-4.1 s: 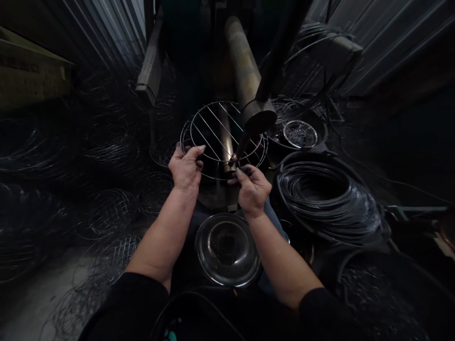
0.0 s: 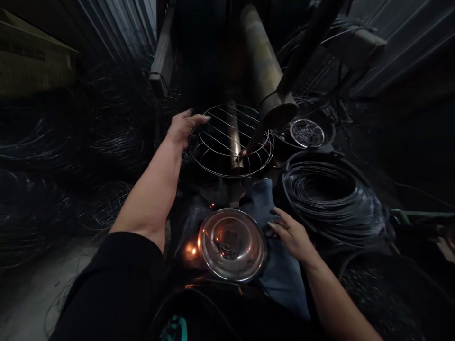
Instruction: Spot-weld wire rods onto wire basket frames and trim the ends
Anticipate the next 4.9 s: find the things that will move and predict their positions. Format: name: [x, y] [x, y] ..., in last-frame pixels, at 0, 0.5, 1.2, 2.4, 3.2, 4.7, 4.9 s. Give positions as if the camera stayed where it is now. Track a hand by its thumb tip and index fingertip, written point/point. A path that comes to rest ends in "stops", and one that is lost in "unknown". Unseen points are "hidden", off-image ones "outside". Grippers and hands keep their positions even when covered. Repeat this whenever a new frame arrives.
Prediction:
right hand: [270, 220]/[270, 212] [262, 196]/[258, 191] [244, 165]/[245, 165] [246, 171]/[244, 168] [249, 159]/[246, 159] unknown

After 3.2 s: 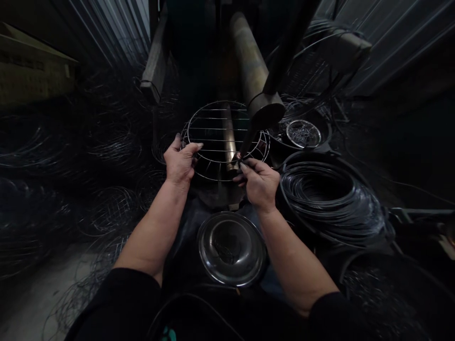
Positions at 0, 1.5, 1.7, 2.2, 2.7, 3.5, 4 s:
left hand: [201, 143]/[187, 130] [203, 136]/[184, 131] [204, 140]/[183, 132] [200, 148]/[177, 137] [202, 150]/[177, 133] [205, 146]/[182, 132] [207, 144]/[184, 132]

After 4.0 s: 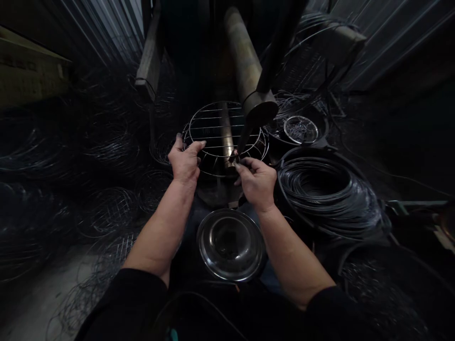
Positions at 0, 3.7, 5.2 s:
round wire basket frame: [226, 139] [230, 161] [236, 173]
left hand: [204, 141]/[181, 130] [205, 179]/[205, 173] [235, 183]/[227, 168]
right hand: [237, 165]/[235, 163] [267, 191]/[260, 185] [253, 182]/[255, 176]

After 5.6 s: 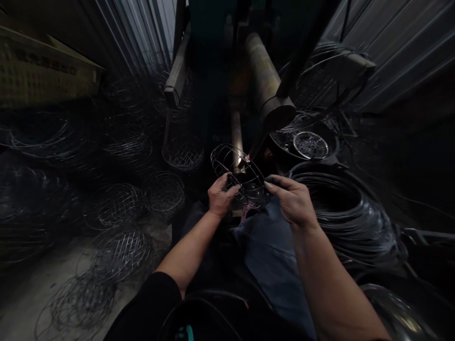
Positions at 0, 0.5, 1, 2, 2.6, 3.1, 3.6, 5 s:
left hand: [240, 186]/[233, 174] [244, 186]/[238, 177] [244, 184]/[237, 176] [235, 175]/[229, 172] [235, 176]/[227, 172] [236, 175]/[228, 173] [237, 179]/[229, 176] [227, 174]/[226, 179]
right hand: [265, 183]/[266, 179] [268, 180]/[271, 174] [266, 176]/[269, 173] [261, 169]/[263, 167] [260, 168]/[263, 167] [258, 169]/[263, 167] [265, 175]/[266, 174] [260, 166]/[261, 166]

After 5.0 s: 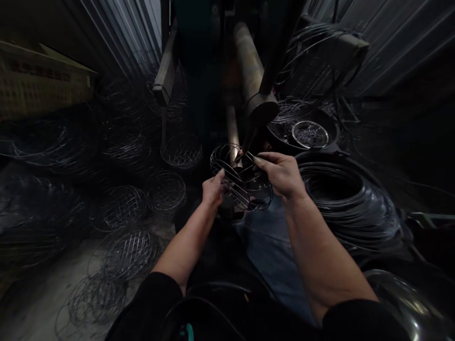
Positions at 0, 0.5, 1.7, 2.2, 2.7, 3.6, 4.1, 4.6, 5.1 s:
left hand: [223, 170]/[223, 175] [235, 188]/[233, 172] [232, 184]/[227, 168] [230, 179]/[222, 162] [232, 178]/[222, 162] [238, 182]/[225, 167] [233, 176]/[218, 164] [236, 179]/[226, 168] [236, 177]/[227, 168]
right hand: [254, 159]/[255, 160] [266, 202]/[266, 197] [264, 185]/[265, 181] [255, 165]/[258, 162] [256, 162]/[259, 160] [266, 170]/[264, 167] [251, 159]/[253, 158] [261, 166]/[261, 164] [258, 159]/[257, 158]

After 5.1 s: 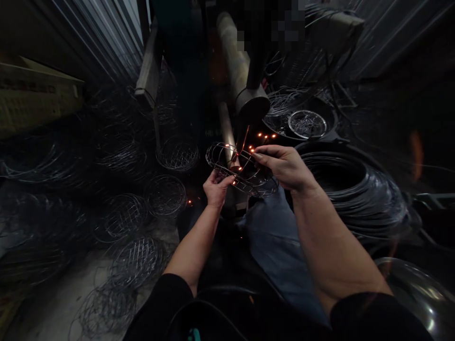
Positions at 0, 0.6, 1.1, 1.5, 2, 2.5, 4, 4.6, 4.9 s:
round wire basket frame: [241, 170] [237, 170] [237, 171] [236, 170] [238, 174] [238, 170] [240, 166] [245, 170] [248, 176]
left hand: [234, 177]/[225, 168] [230, 175]/[224, 174] [230, 175]/[225, 176] [227, 176]/[225, 177] [228, 180]/[228, 182] [228, 176]/[229, 181] [233, 175]/[237, 179] [248, 192]/[239, 175] [247, 192]/[236, 175]
right hand: [255, 157]/[254, 156] [248, 160]/[249, 154] [263, 170]/[264, 164] [256, 166]/[258, 161] [260, 173]/[260, 166] [256, 162]/[258, 157] [251, 156]/[258, 153] [279, 183]/[278, 176] [273, 184]/[273, 178]

